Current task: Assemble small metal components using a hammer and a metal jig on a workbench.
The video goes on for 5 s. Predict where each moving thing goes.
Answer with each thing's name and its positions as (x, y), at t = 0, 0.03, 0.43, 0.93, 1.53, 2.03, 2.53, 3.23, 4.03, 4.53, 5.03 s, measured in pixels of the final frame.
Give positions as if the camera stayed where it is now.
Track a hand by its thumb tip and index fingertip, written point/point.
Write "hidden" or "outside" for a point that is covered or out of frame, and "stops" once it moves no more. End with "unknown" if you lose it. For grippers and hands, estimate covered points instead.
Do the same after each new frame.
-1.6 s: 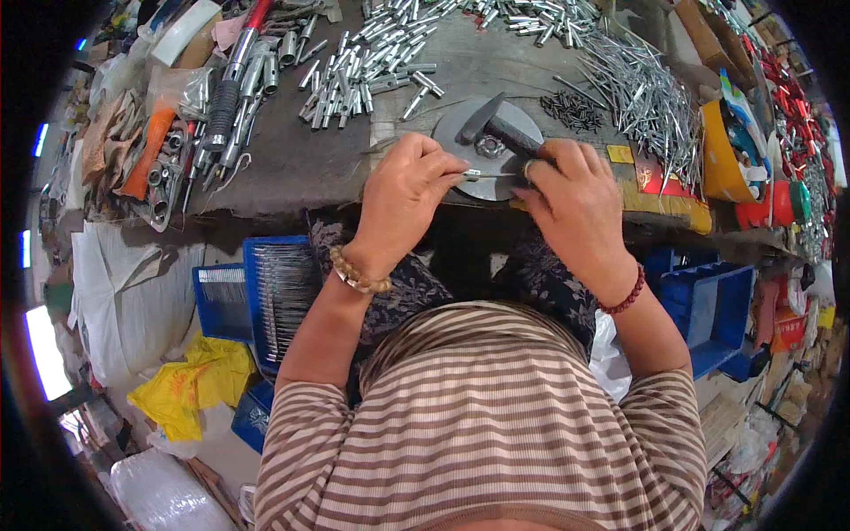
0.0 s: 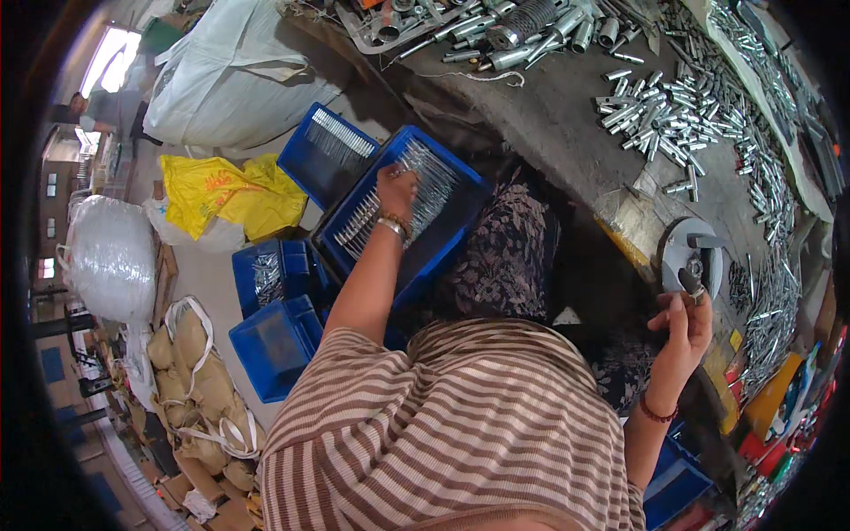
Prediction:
small silver socket: hidden hidden hidden hidden (666, 196) (666, 254) stops
thin silver rod: hidden hidden hidden hidden hidden (744, 269) (679, 284) (675, 278) (678, 295) (673, 277) (678, 287)
left hand: (420, 171)/(406, 163) (417, 167)/(403, 159) (394, 148)/(381, 144) (639, 151)/(634, 134) (670, 209)/(667, 197) (660, 256)/(667, 245) (654, 258)/(663, 249) (655, 261)/(661, 254) (651, 258)/(660, 252) (654, 261)/(659, 255) (650, 253)/(658, 251)
right hand: (677, 297)/(681, 276) (677, 294)/(681, 274) (669, 291)/(668, 283) (659, 300)/(659, 285) (755, 276)/(759, 275) (742, 292)/(753, 286) (684, 304)/(691, 304) (679, 295)/(683, 291) (726, 304)/(733, 303) (679, 286)/(690, 280) (678, 287)/(686, 278)

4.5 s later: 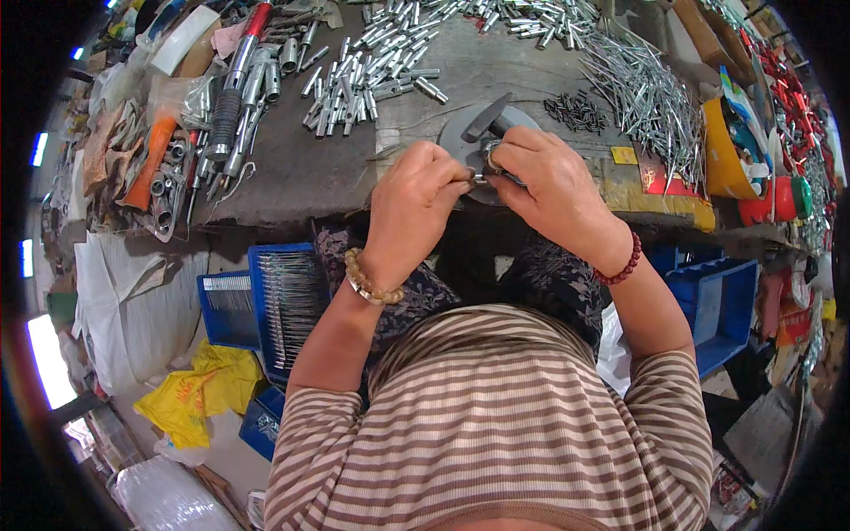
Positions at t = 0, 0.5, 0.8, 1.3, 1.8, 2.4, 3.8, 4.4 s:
hammer with dark handle: (511, 127) (511, 127) (529, 144) (530, 181) (528, 142) stops
thin silver rod: (487, 181) (505, 181) (514, 181) (527, 168) (511, 177) (495, 242) hidden hidden
left hand: (460, 186)/(459, 177) (452, 184)/(455, 175) (461, 185)/(460, 175) (459, 185)/(458, 176) (462, 184)/(463, 174) (470, 212)/(449, 169) (248, 269)/(249, 272) (347, 126)/(336, 124)
right hand: (500, 181)/(503, 167) (500, 183)/(497, 170) (555, 170)/(554, 143) (567, 222)/(553, 204) (551, 168)/(547, 149) (498, 259)/(501, 255) (508, 198)/(505, 187) (518, 226)/(523, 226)

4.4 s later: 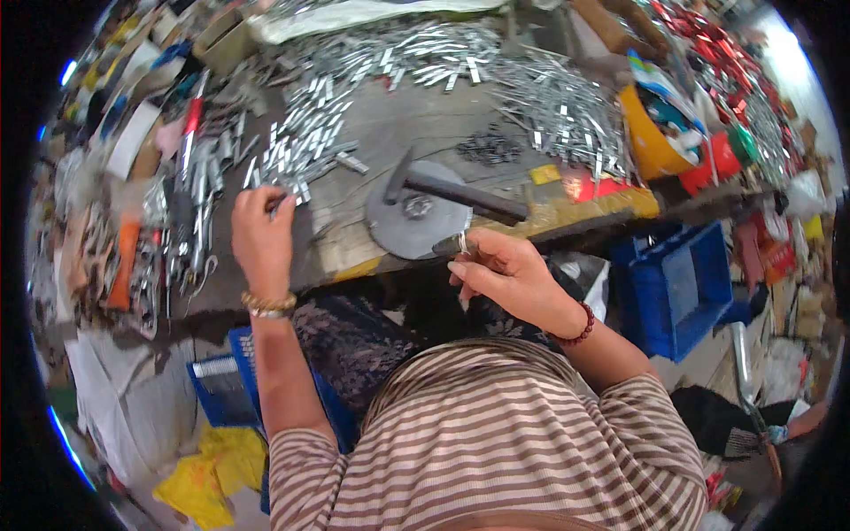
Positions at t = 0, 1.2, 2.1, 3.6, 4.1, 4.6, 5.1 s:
hammer with dark handle: (454, 194) (454, 194) (454, 194) (454, 194) (454, 194) (447, 175) (458, 222)
small silver socket: (278, 202) hidden (400, 228) stops
left hand: (290, 200)/(280, 200) (395, 238)/(387, 229) (392, 235)/(391, 221) (397, 235)/(395, 228) (386, 234)/(388, 226) (395, 235)/(392, 228) (397, 235)/(394, 224)
right hand: (456, 265)/(462, 262) (472, 229)/(471, 222) (465, 224)/(462, 217) (432, 223)/(429, 211) (428, 223)/(417, 214) (471, 197)/(465, 173) (500, 241)/(492, 227)

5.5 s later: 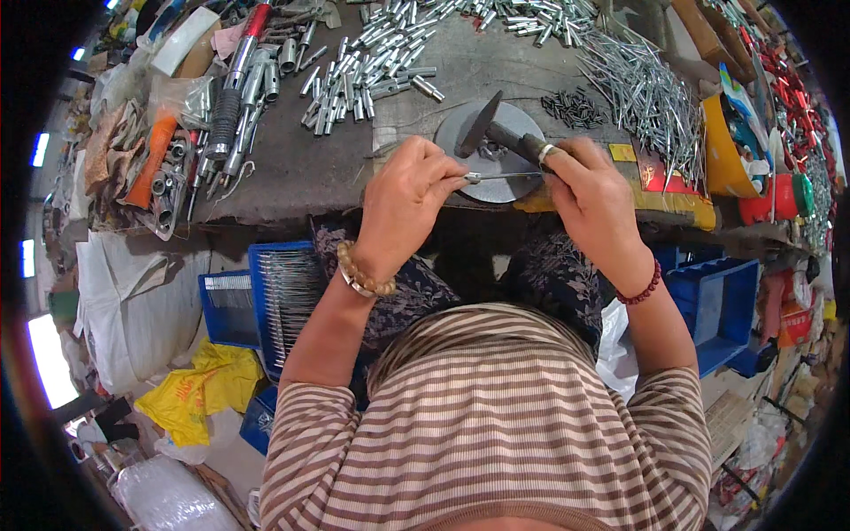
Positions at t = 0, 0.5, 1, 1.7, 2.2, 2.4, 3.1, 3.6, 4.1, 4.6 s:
small silver socket: (469, 177) (472, 171) (438, 183) (282, 289) hidden hidden hidden hidden hidden hidden
thin silver rod: (511, 175) (498, 211) (464, 245) (301, 289) hidden hidden hidden hidden hidden hidden
small silver socket: hidden hidden hidden hidden hidden hidden hidden (316, 124) (458, 176) (451, 180)
left hand: (455, 182)/(456, 172) (452, 197)/(437, 153) (443, 206)/(413, 170) (288, 290)/(278, 288) (280, 276)/(273, 280) (283, 265)/(278, 272) (328, 122)/(308, 99) (329, 127)/(321, 116) (457, 179)/(458, 170) (457, 186)/(450, 173)
right hand: (554, 181)/(545, 155) (514, 233)/(527, 220) (483, 263)/(478, 247) (542, 178)/(530, 163) (545, 168)/(536, 152) (552, 174)/(542, 155) (541, 188)/(528, 174) (582, 186)/(586, 171) (651, 159)/(657, 152) (623, 159)/(633, 154)

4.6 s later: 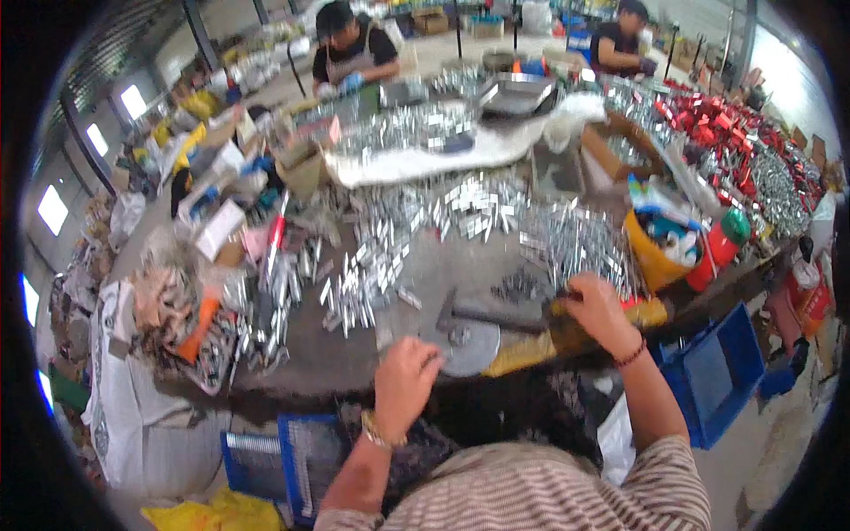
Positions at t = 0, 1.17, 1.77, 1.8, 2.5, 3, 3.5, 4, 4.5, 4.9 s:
right hand: (568, 302)/(575, 295) (482, 352)/(483, 348) (479, 356)/(474, 353) (478, 357)/(474, 354) (554, 276)/(552, 272) (559, 287)/(561, 279) (545, 298)/(551, 286) (464, 350)/(462, 339) stops

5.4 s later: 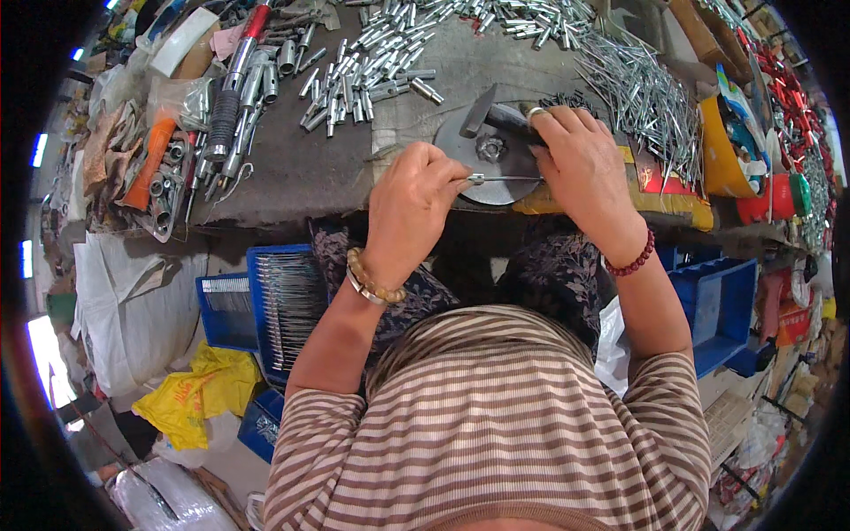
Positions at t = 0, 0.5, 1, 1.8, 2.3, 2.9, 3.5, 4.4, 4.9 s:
hammer with dark handle: (523, 129) (536, 178) (523, 143) stops
small silver socket: (471, 178) (470, 178) (470, 182) (443, 185) (286, 288) hidden hidden hidden hidden
thin silver rod: (511, 178) (505, 178) (506, 180) (468, 236) (317, 293) hidden hidden hidden hidden
left hand: (458, 184)/(459, 174) (458, 185)/(458, 175) (451, 185)/(458, 172) (449, 209)/(420, 173) (293, 287)/(281, 285) (257, 276)/(255, 279) (331, 132)/(316, 108) (452, 184)/(461, 165) (464, 182)/(461, 169)
right hand: (542, 146)/(538, 122) (564, 214)/(556, 196) (546, 175)/(541, 155) (476, 266)/(493, 255) (531, 179)/(526, 165) (527, 188)/(524, 177) (537, 208)/(534, 194) (658, 148)/(666, 132) (596, 154)/(607, 151)

